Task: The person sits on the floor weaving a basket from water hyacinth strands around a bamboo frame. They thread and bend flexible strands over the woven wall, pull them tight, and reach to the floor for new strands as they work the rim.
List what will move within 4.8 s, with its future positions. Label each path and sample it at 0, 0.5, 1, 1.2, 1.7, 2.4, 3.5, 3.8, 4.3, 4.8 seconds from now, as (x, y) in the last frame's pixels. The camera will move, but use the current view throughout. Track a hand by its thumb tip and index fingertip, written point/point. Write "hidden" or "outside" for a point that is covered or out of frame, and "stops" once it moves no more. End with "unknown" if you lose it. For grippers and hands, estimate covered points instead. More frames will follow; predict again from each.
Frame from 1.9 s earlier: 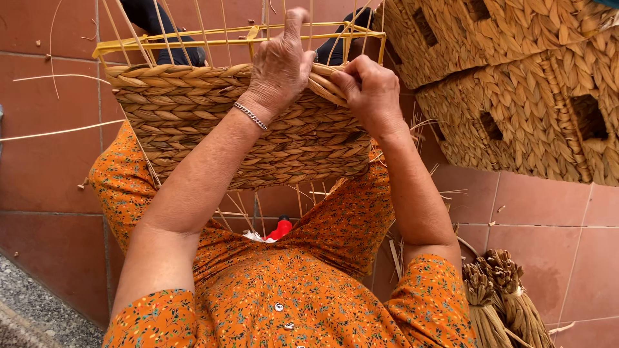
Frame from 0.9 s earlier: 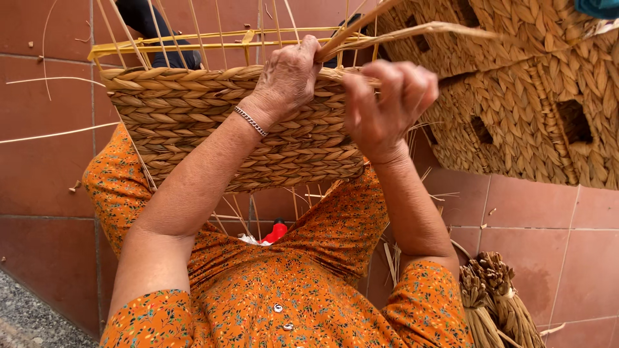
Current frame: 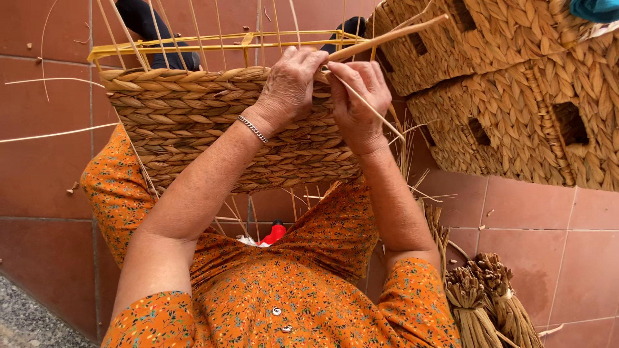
left hand: (321, 67)/(323, 57) (316, 74)/(312, 74) (322, 51)/(315, 39) (319, 51)/(317, 25) (315, 73)/(329, 51) (315, 48)/(309, 37) (336, 74)/(330, 74) (328, 74)/(323, 74) (329, 50)/(324, 48) (337, 50)/(322, 27)
right hand: (327, 73)/(330, 63) (320, 68)/(346, 61) (344, 77)/(358, 83) (386, 85)/(402, 96) (376, 87)/(378, 76) (345, 26)/(344, 21) (340, 70)/(361, 54) (350, 65)/(366, 51) (349, 70)/(373, 73) (411, 82)/(423, 71)

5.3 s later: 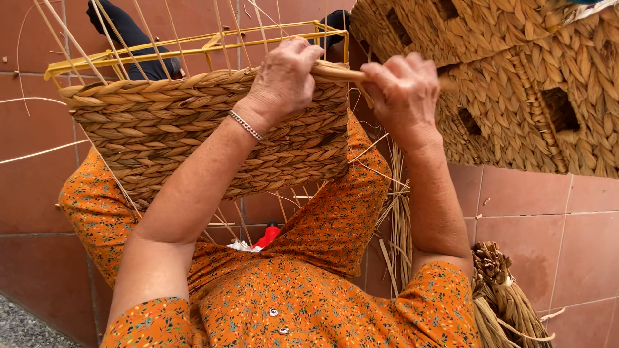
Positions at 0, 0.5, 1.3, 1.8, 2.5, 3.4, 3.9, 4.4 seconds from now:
long kinked water hyacinth strand: hidden hidden hidden hidden hidden (364, 38) (389, 15) (392, 10)
left hand: (310, 64)/(316, 53) (309, 45)/(303, 28) (332, 58)/(325, 53) (327, 44)/(321, 31) (336, 69)/(336, 57) (341, 40)/(337, 30) (328, 67)/(327, 45) (326, 72)/(326, 53)
right hand: (360, 76)/(365, 67) (341, 22)/outside (338, 50)/(352, 27) (348, 58)/(359, 61) (399, 53)/(402, 56) (358, 52)/(371, 30) (356, 30)/(379, 9) (354, 33)/outside

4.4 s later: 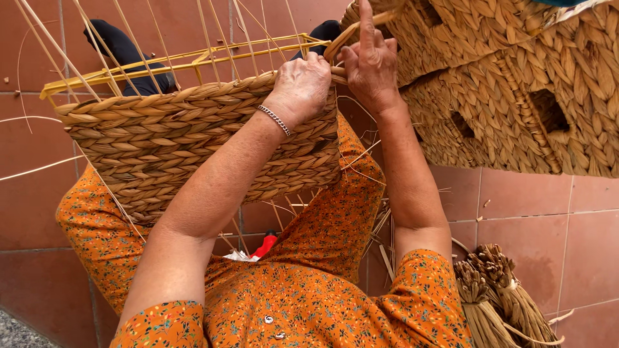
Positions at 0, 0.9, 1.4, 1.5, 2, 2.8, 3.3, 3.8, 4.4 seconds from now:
long kinked water hyacinth strand: (377, 19) (339, 13) (334, 21) (329, 15) (284, 106) (277, 72) (388, 60) (422, 68) (219, 54)
left hand: (317, 82)/(316, 63) (314, 84)/(310, 80) (332, 15)/(326, 15) (323, 9)/(322, 14) (305, 53)/(305, 54) (288, 64)/(289, 59) (314, 78)/(320, 68) (320, 80)/(330, 67) (269, 50)/(288, 61)
right hand: (340, 43)/outside (325, 58)/(333, 15) (337, 51)/(345, 29) (340, 47)/(346, 27) (338, 48)/(330, 42) (369, 27)/(362, 38) (435, 10)/(413, 15) (497, 48)/(450, 54) (339, 101)/(345, 114)

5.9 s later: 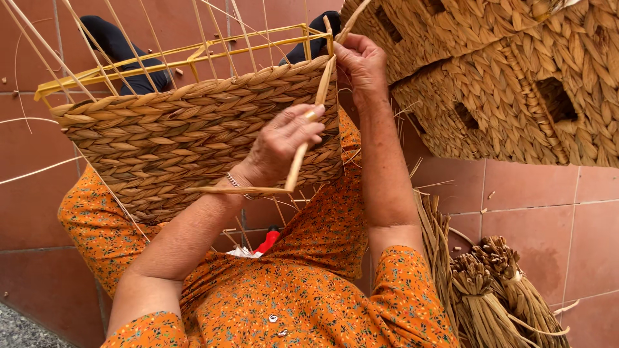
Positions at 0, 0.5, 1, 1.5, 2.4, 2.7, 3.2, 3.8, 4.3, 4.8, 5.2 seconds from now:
partly woven basket on yellow frame: (205, 128) (208, 128) (216, 128) (254, 133) (237, 130) (217, 128) (215, 125) (213, 125) (216, 126) (214, 132) (213, 133)
long kinked water hyacinth strand: (295, 169) (270, 154) (242, 140) (220, 126) (195, 165) (222, 164) (249, 156) (249, 140) (269, 161) (289, 140) (294, 142)
long thick water hyacinth strand: hidden hidden hidden hidden (431, 230) (434, 184) (435, 69) (330, 48) (285, 70) (223, 119) (213, 131)
left hand: (314, 133)/(319, 122) (320, 75)/(321, 65) (313, 52)/(315, 47) (307, 67)/(308, 70) (288, 64)/(289, 71) (300, 63)/(292, 65) (313, 68)/(308, 63) (315, 55)/(304, 55) (249, 97)/(238, 106) (123, 181)/(106, 191) (90, 213)/(73, 223)
right hand: (329, 33)/(333, 31) (336, 38)/(318, 50) (344, 32)/(317, 22) (408, 119)/(407, 117) (424, 212)/(425, 213) (432, 175)/(435, 171) (370, 47)/(368, 48) (325, 38)/(323, 37) (329, 47)/(344, 47) (332, 44)/(342, 39) (336, 46)/(348, 41)

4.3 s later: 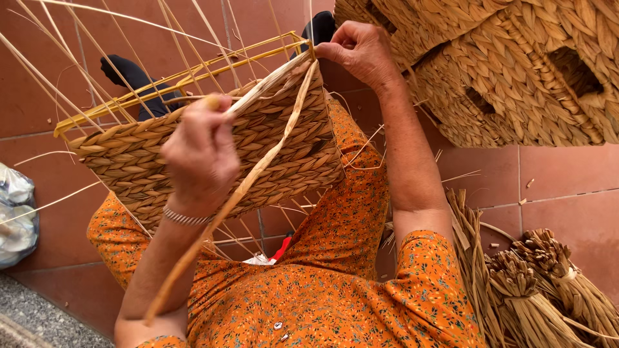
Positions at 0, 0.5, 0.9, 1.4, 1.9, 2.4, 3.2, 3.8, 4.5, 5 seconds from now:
partly woven basket on yellow frame: (210, 142) (207, 148) (207, 149) (203, 149) (199, 150) (203, 149) stops
long kinked water hyacinth strand: (256, 172) (288, 147) (294, 149) (294, 146) (281, 157) (186, 94) (259, 142) (281, 155) (277, 153) (243, 116)
long thick water hyacinth strand: (271, 80) (214, 135) (207, 147) (215, 124) (196, 133) (186, 136) (215, 60) (206, 81) (166, 114) (173, 128)
left hand: (230, 112)/(219, 122) (126, 202)/(112, 212) (102, 233)/(89, 243) (190, 184)/(173, 168) (309, 93)/(314, 81) (266, 51)/(256, 27) (307, 106)/(310, 98) (255, 81)/(251, 82) (204, 131)/(187, 105) (266, 102)/(261, 93)
right hand: (318, 49)/(334, 47) (319, 46)/(329, 39) (324, 47)/(337, 41) (348, 89)/(344, 79) (331, 105)/(332, 104) (304, 63)/(298, 45) (301, 57)/(296, 48) (296, 59)/(300, 57) (292, 47)/(289, 39) (291, 52)/(283, 43)

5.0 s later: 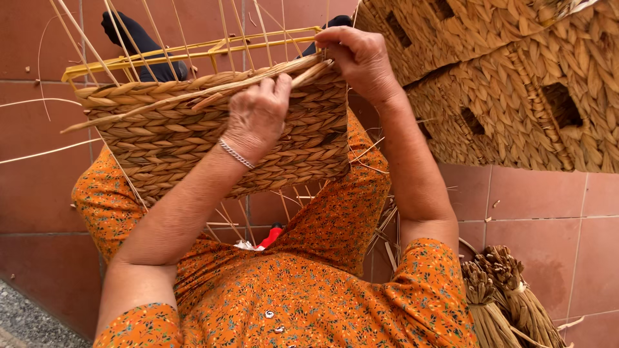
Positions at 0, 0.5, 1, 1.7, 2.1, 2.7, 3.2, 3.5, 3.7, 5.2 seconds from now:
long thick water hyacinth strand: (193, 96) (206, 118) (270, 141) (288, 148) (292, 154) (259, 102) (160, 24) (272, 11) (253, 12) (180, 93)
left hand: (283, 89)/(279, 79) (300, 87)/(301, 82) (293, 71)/(301, 76) (238, 52)/(242, 55) (257, 89)/(248, 91) (276, 86)/(266, 81) (279, 52)/(281, 41) (291, 37)/(283, 40) (265, 67)/(271, 71) (260, 100)/(250, 95)
right hand: (324, 43)/(319, 33) (319, 47)/(321, 42) (311, 45)/(311, 39) (303, 52)/(309, 53) (306, 42)/(315, 43) (305, 49)/(298, 42) (301, 49)/(307, 44) (303, 50)/(306, 43) (297, 44)/(300, 40) (289, 52)/(279, 46)

